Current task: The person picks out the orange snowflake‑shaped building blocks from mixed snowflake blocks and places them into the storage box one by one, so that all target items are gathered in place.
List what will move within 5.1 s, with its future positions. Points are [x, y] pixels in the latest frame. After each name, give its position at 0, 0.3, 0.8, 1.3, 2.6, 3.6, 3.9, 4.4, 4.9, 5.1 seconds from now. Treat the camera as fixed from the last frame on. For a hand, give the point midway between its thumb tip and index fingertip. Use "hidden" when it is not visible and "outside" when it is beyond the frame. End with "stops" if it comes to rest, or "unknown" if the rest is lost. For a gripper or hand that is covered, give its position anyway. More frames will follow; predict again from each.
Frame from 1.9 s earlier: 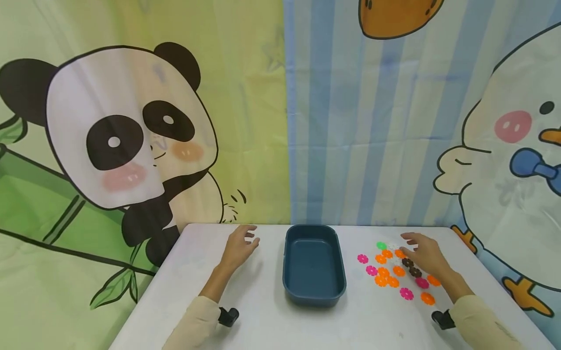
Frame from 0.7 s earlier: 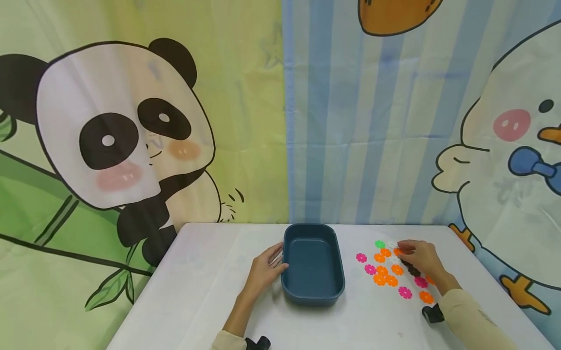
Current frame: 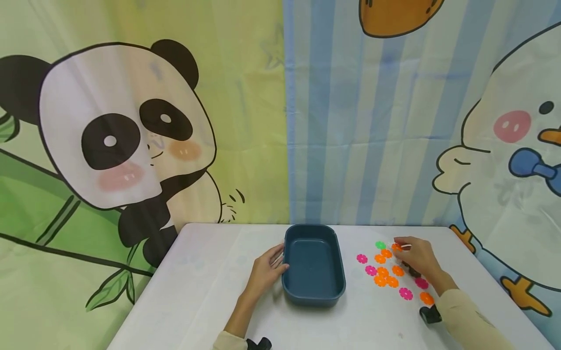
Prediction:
orange snowflake block: [396, 248] [373, 230] [321, 212] [298, 220] [295, 245] stops
right hand: [393, 248] [370, 230] [319, 213] [296, 221] [293, 245] [353, 223] [378, 242] [383, 254] stops

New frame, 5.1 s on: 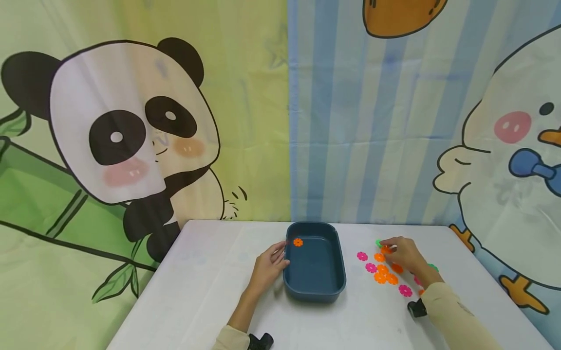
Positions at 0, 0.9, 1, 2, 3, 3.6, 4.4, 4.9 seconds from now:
orange snowflake block: [386, 251] [349, 226] [340, 224] [297, 222] [297, 251] stops
right hand: [381, 251] [347, 227] [337, 224] [294, 222] [294, 250] [296, 226] [365, 237] [375, 258]

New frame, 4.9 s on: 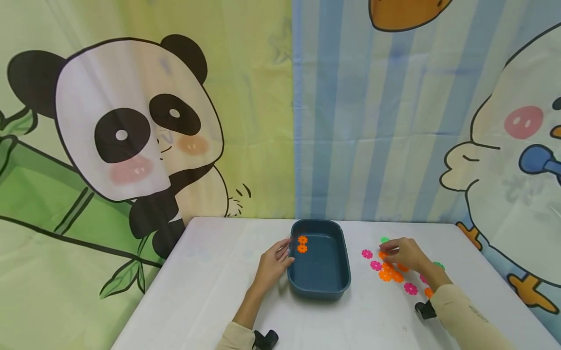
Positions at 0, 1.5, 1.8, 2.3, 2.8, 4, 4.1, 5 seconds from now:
orange snowflake block: [383, 255] [357, 234] [332, 233] [302, 242] [300, 254] stops
right hand: [380, 256] [355, 236] [331, 235] [301, 245] [297, 256] [329, 234] [344, 235] [418, 256]

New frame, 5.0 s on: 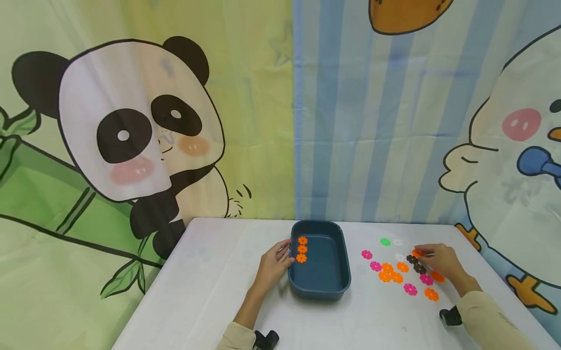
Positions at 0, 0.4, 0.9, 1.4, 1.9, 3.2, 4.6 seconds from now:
orange snowflake block: [417, 253] [417, 253] [418, 254] [406, 240] [345, 236] [300, 264] [301, 267]
right hand: [417, 257] [417, 256] [417, 256] [404, 243] [344, 237] [298, 267] [375, 253]

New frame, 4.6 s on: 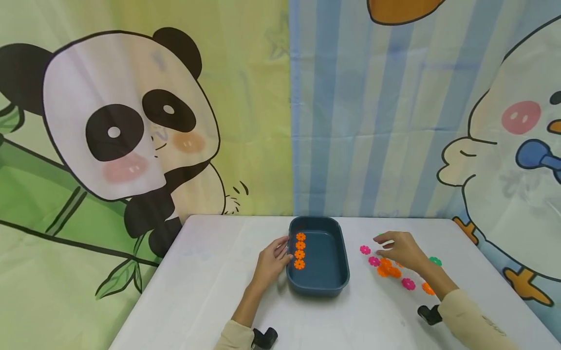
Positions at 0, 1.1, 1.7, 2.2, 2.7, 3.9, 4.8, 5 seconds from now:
orange snowflake block: [386, 263] [385, 261] [387, 258] [346, 240] [308, 259] [297, 273] stops
right hand: [373, 249] [383, 262] [382, 262] [344, 243] [304, 262] [293, 276] [301, 264] [323, 253]

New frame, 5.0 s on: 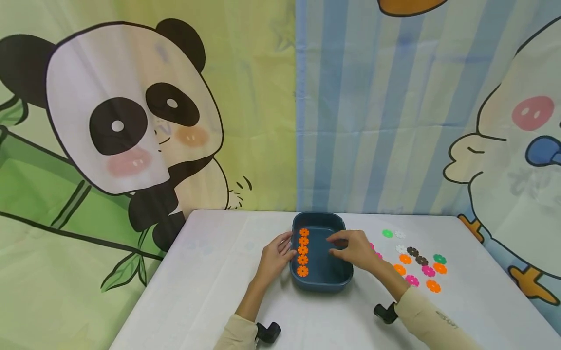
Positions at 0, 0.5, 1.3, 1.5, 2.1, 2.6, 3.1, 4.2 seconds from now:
orange snowflake block: [386, 266] [386, 266] [385, 264] [385, 265] [347, 235] [322, 227] [317, 231] [313, 232]
right hand: [327, 249] [382, 255] [383, 267] [383, 267] [346, 237] [320, 229] [314, 233] [311, 234]

